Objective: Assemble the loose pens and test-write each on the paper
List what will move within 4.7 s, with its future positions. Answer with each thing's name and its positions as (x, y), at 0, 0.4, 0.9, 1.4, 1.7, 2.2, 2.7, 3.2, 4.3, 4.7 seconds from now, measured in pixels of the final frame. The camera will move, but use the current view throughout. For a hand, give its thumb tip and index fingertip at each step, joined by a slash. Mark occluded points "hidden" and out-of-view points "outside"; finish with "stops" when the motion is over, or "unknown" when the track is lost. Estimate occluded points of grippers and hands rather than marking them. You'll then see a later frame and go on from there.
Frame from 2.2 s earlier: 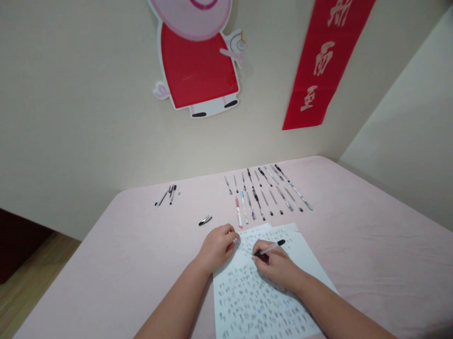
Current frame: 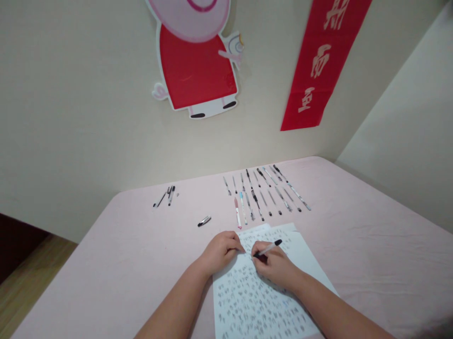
clear pen with black grip and end: (268, 249) (268, 249) (270, 245) (270, 245) (271, 245) (261, 239) (251, 233) (242, 232) (238, 233) (236, 232)
clear pen cap with black clip: (205, 221) (205, 221) (205, 221) (205, 221) (205, 221) (205, 221) (210, 222) (214, 224) (221, 227) (221, 229)
left hand: (234, 250)/(247, 255) (233, 250)/(247, 255) (233, 251)/(247, 255) (223, 239)/(235, 237) (206, 222)/(210, 215) (206, 222)/(205, 214) (211, 224)/(215, 220) (212, 227)/(216, 223) (219, 231)/(224, 227) (223, 232)/(226, 229)
right hand: (257, 260)/(253, 261) (258, 259)/(253, 261) (258, 256)/(254, 257) (257, 254)/(252, 253) (257, 253)/(252, 251) (248, 244)/(243, 239) (238, 229)/(238, 229) (239, 230)/(231, 226) (235, 233)/(237, 233) (234, 232)/(234, 234)

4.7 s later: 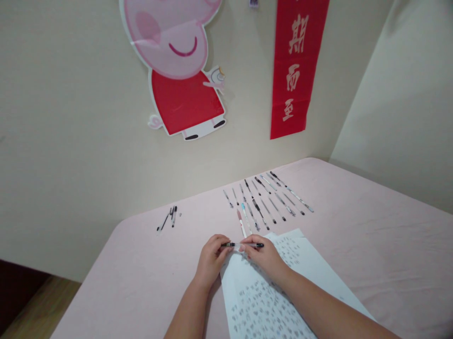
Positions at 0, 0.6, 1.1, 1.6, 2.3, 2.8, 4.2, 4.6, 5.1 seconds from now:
clear pen with black grip and end: (243, 246) (246, 244) (251, 244) (240, 243) (234, 239) (231, 234) (221, 203) stops
clear pen cap with black clip: (228, 245) (230, 247) (236, 247) (227, 243) (230, 228) (227, 223) (220, 196) stops
left hand: (230, 247)/(232, 244) (234, 248)/(236, 247) (237, 249)/(240, 247) (228, 245)/(230, 242) (237, 256)/(242, 242) (235, 250)/(236, 239) (223, 217)/(222, 208) (221, 227)/(223, 221) (221, 228)/(223, 222)
right hand: (241, 246)/(241, 247) (241, 242)/(243, 249) (244, 237)/(244, 255) (248, 233)/(245, 239) (239, 253)/(229, 249) (242, 247)/(233, 239) (242, 247)/(235, 244) (242, 250)/(235, 251) (241, 251)/(235, 254)

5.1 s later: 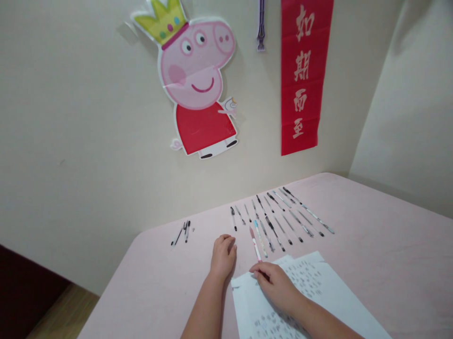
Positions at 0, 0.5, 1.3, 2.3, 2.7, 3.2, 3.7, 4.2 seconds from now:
clear pen barrel with black grip: (188, 232) (188, 232) (186, 227) (203, 238) (219, 250) (220, 255) stops
left hand: (233, 246)/(236, 240) (207, 237)/(210, 232) (191, 231)/(189, 228) (205, 241)/(208, 240) (217, 255)/(222, 253) (219, 258)/(220, 252) (220, 258)/(222, 256) (222, 259)/(224, 258)

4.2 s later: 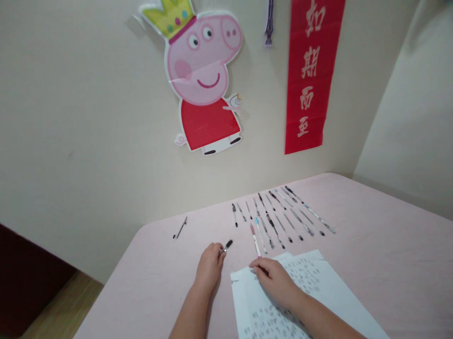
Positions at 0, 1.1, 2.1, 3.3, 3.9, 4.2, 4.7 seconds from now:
clear pen barrel with black grip: (222, 251) (224, 250) (244, 250) (235, 249) (233, 248) (235, 249) (236, 250)
thin black ink refill: hidden hidden (251, 254) (275, 229) (272, 230) (261, 239) (239, 249)
left hand: (222, 253)/(224, 252) (218, 255)/(223, 259) (248, 255)/(251, 257) (234, 251)/(237, 249) (230, 251)/(234, 249) (232, 252)/(237, 251) (235, 254)/(239, 253)
right hand: (255, 268)/(249, 272) (256, 268)/(248, 272) (261, 258)/(252, 244) (278, 247)/(276, 226) (275, 245)/(272, 228) (266, 254)/(259, 236) (259, 268)/(247, 250)

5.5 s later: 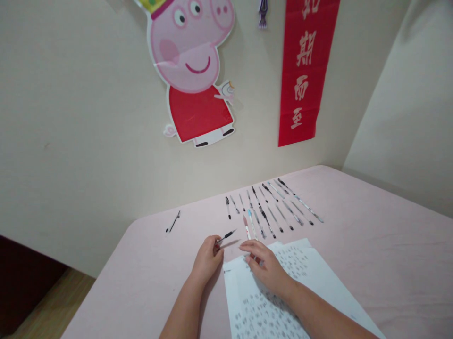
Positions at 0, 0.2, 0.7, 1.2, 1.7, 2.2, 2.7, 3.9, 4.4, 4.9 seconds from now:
clear pen barrel with black grip: (221, 240) (221, 241) (227, 239) (235, 244) (237, 247) (234, 245) (235, 246) (238, 245) (240, 247) (241, 250)
thin black ink refill: (223, 239) (223, 239) (228, 237) (235, 242) (237, 244) (235, 244) (236, 245) (239, 245) (242, 246) (243, 249)
small silver pen tip cone: hidden hidden hidden hidden hidden (252, 243) (258, 236) (254, 241) stops
left hand: (220, 250)/(221, 240) (219, 249)/(222, 241) (235, 241)/(233, 245) (246, 246)/(243, 250) (247, 248)/(242, 253) (237, 246)/(237, 250) (235, 247)/(236, 252) (238, 249)/(240, 248) (241, 250)/(244, 251) (243, 253)/(242, 254)
right hand: (248, 259)/(237, 249) (248, 258)/(237, 249) (248, 259)/(237, 249) (246, 259)/(246, 252) (249, 255)/(245, 256) (251, 246)/(248, 245) (256, 238)/(255, 237) (252, 241)/(252, 241) (253, 237)/(255, 244) (254, 237)/(254, 245)

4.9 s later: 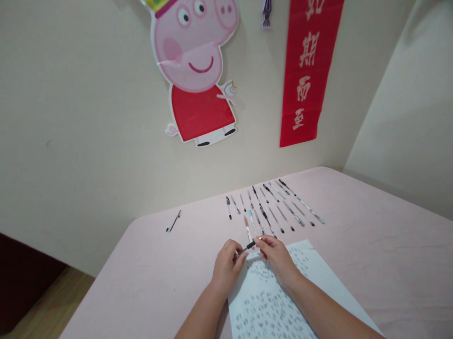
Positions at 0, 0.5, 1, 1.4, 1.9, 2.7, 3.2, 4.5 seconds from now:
clear pen barrel with black grip: (243, 250) (243, 249) (243, 249) (243, 249) (240, 245) (272, 238) (272, 258) (269, 266)
thin black ink refill: (244, 250) (244, 248) (244, 248) (244, 248) (240, 243) (270, 238) (270, 259) (269, 267)
small silver pen tip cone: (257, 241) (256, 239) (257, 240) (257, 240) (245, 227) (252, 244) (253, 269) (257, 276)
left hand: (245, 253)/(244, 255) (244, 251)/(247, 255) (244, 251)/(245, 255) (243, 251)/(244, 255) (241, 247)/(238, 259) (247, 262)/(249, 261) (246, 264)/(251, 266) (246, 264)/(251, 266)
right hand: (255, 237)/(256, 246) (257, 236)/(252, 238) (256, 236)/(252, 239) (256, 236)/(256, 245) (255, 244)/(247, 235) (258, 238)/(252, 241) (252, 269)/(254, 269) (263, 278)/(258, 281)

